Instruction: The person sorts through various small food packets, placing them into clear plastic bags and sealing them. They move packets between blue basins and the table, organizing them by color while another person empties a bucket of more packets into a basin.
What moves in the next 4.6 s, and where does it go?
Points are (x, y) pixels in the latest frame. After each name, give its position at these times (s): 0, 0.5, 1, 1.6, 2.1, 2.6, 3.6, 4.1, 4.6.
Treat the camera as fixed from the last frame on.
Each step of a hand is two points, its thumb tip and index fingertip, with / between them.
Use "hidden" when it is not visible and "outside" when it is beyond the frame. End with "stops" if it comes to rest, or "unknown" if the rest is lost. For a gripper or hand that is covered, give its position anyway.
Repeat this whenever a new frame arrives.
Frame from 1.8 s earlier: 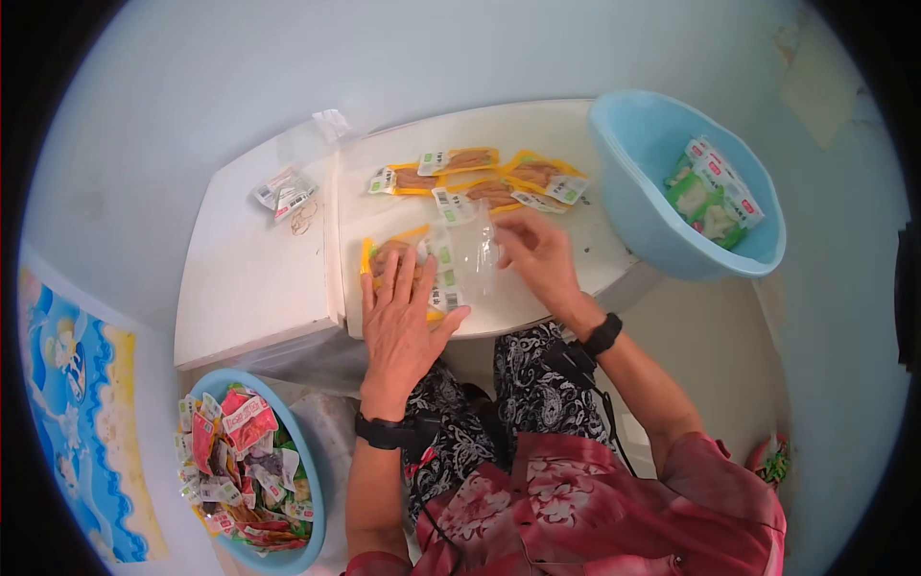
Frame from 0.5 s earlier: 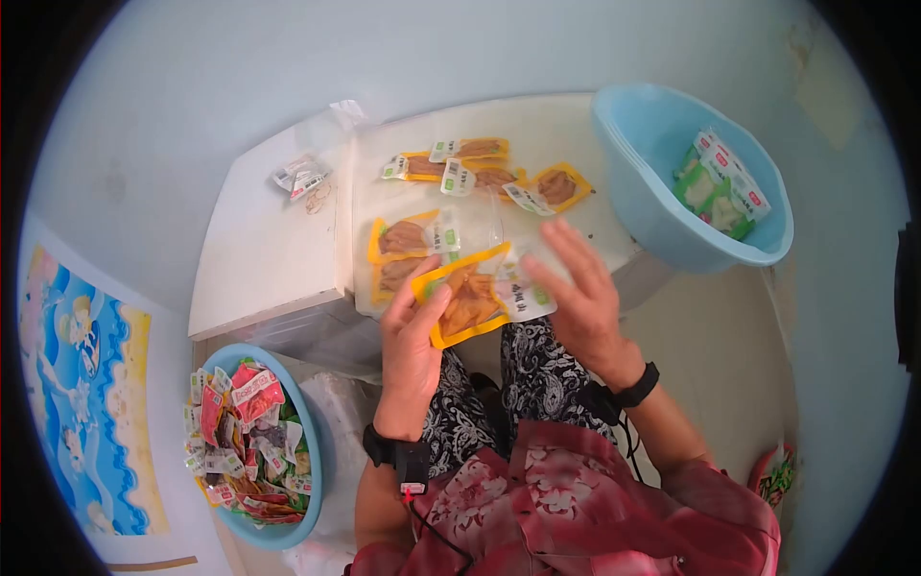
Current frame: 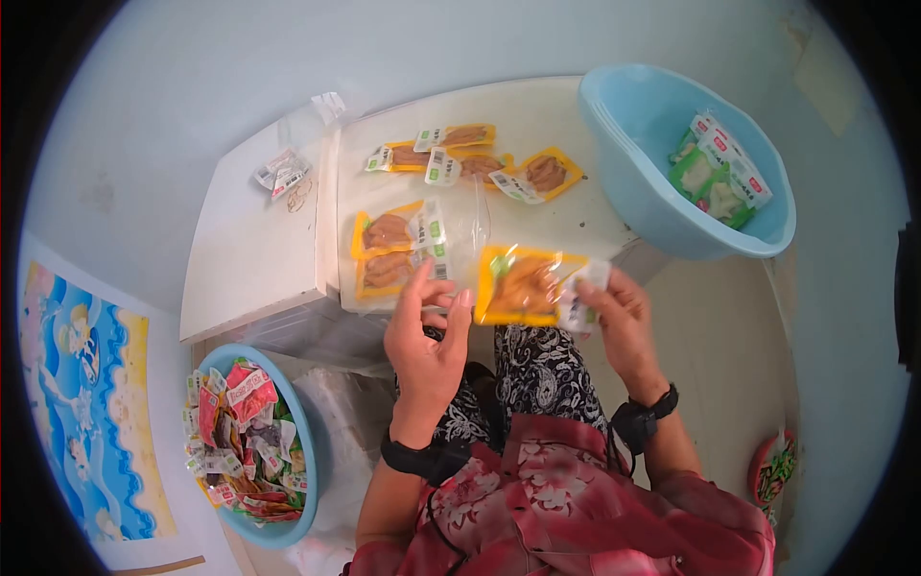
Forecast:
clear zip bag with yellow snack packets: (417, 248) (416, 248) (415, 251) (401, 266) (388, 274) (383, 276) (404, 267) stops
yellow snack packet: (538, 288) (545, 237) (495, 253) (416, 266) (392, 277) (377, 283) stops
yellow snack packet: (538, 177) (538, 177) (538, 177) (538, 177) (538, 177) (538, 177) (543, 169) (488, 281) (519, 284)
left hand: (465, 298)/(433, 259) (474, 254)/(456, 244) (468, 252)/(458, 251) (489, 254)/(483, 249) (433, 284)/(424, 271) (366, 324)/(341, 298) (380, 326)/(360, 300) (419, 270)/(436, 241) (488, 293)/(469, 265)
right hand: (585, 285)/(571, 274) (582, 244)/(572, 234) (531, 238)/(520, 238) (477, 258)/(472, 265) (449, 259)/(445, 266) (428, 263)/(427, 264) (532, 193)/(533, 183) (551, 307)/(538, 302) (557, 286)/(541, 274)

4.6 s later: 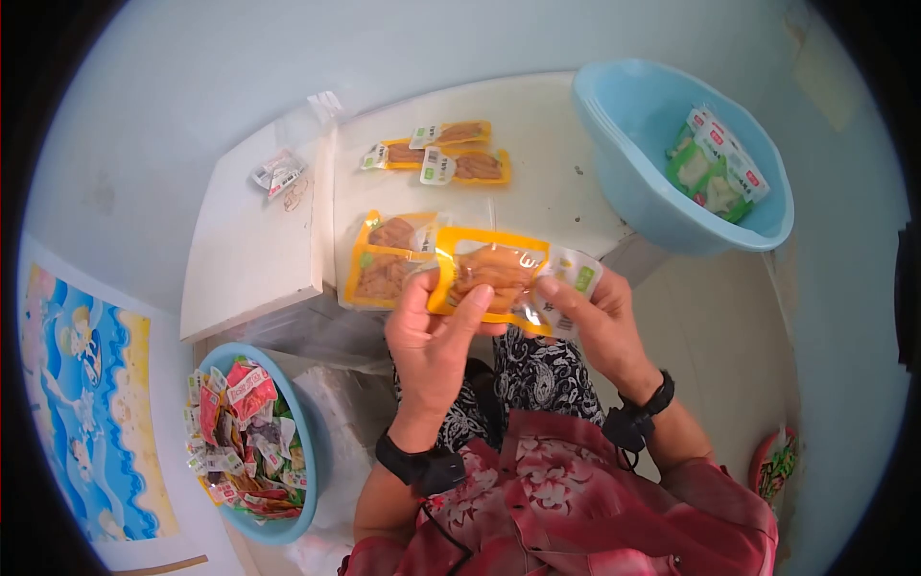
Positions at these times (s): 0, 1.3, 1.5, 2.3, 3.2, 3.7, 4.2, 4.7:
clear zip bag with yellow snack packets: (406, 259) (405, 261) (416, 260) (402, 249) (403, 255) (410, 258) (422, 252) (425, 252)
yellow snack packet: (511, 279) (418, 236) (420, 238) (399, 233) stops
yellow snack packet: (466, 167) (466, 167) (466, 167) (466, 167) (480, 174) (556, 213) (584, 261) (500, 246)
left hand: (479, 289)/(460, 260) (475, 274)/(471, 263) (397, 270)/(358, 233) (428, 262)/(409, 220) (420, 270)/(415, 238) (412, 270)/(391, 237) (480, 276)/(456, 263) (474, 271)/(471, 268)
right hand: (549, 281)/(533, 269) (428, 241)/(424, 230) (443, 236)/(442, 230) (469, 213)/(460, 212) (470, 179)/(472, 143) (552, 207)/(561, 197) (606, 256)/(611, 255) (518, 247)/(528, 243)

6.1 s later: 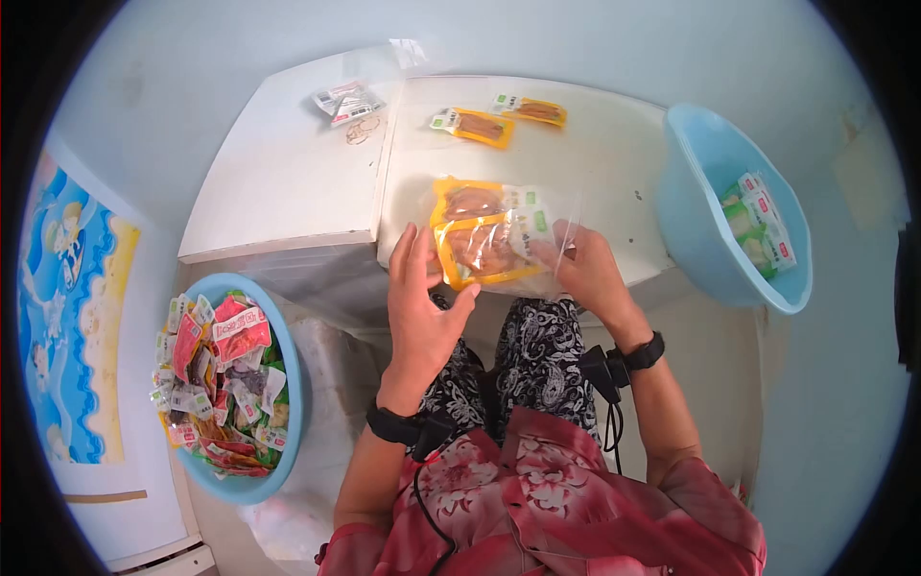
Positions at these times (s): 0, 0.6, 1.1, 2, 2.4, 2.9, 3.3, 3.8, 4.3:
clear zip bag with yellow snack packets: (499, 235) (503, 234) (506, 229) (493, 221) (505, 229) (527, 229) (528, 230) (524, 231) (518, 228)
yellow snack packet: (473, 127) (473, 127) (473, 127) (478, 124) (545, 110) (652, 251) (622, 242) (583, 228) (527, 227)
left hand: (468, 285)/(423, 226) (471, 286)/(428, 213) (533, 286)/(528, 235) (527, 285)/(528, 241) (532, 284)/(532, 242) (579, 268)/(558, 223) (556, 228)/(551, 223) (568, 215)/(565, 214) (515, 219)/(497, 189)
right hand: (534, 249)/(542, 253) (530, 261)/(545, 277) (552, 155)/(569, 166) (470, 129)/(475, 107) (538, 109)/(561, 105) (669, 267)/(670, 264) (642, 255)/(639, 255) (590, 239)/(591, 241) (572, 223)/(573, 239)

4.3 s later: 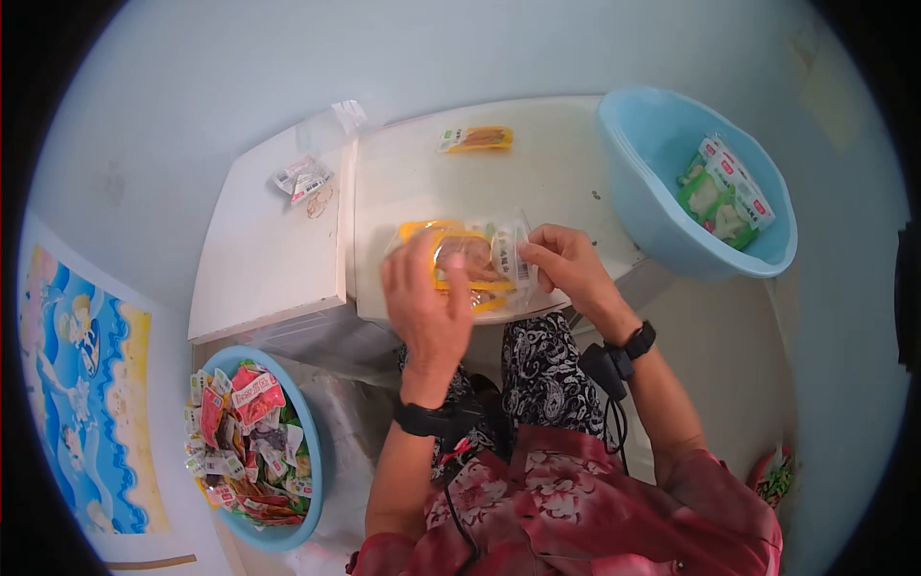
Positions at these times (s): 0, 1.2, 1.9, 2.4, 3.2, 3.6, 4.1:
clear zip bag with yellow snack packets: (465, 265) (466, 264) (469, 242) (469, 234) (453, 253) (472, 248) (473, 238)
yellow snack packet: (479, 259) (468, 242) hidden hidden hidden hidden hidden
left hand: (456, 259)/(433, 235) (443, 249)/(418, 207) (445, 170)/(451, 160) (416, 240)/(355, 182) (463, 288)/(436, 241) (475, 283)/(432, 205) (435, 234)/(443, 229)
right hand: (520, 245)/(526, 259) (524, 277)/(551, 249) (555, 221)/(559, 214) (530, 160)/(528, 140) (489, 287)/(480, 228) (505, 264)/(486, 207) (508, 197)/(491, 197)

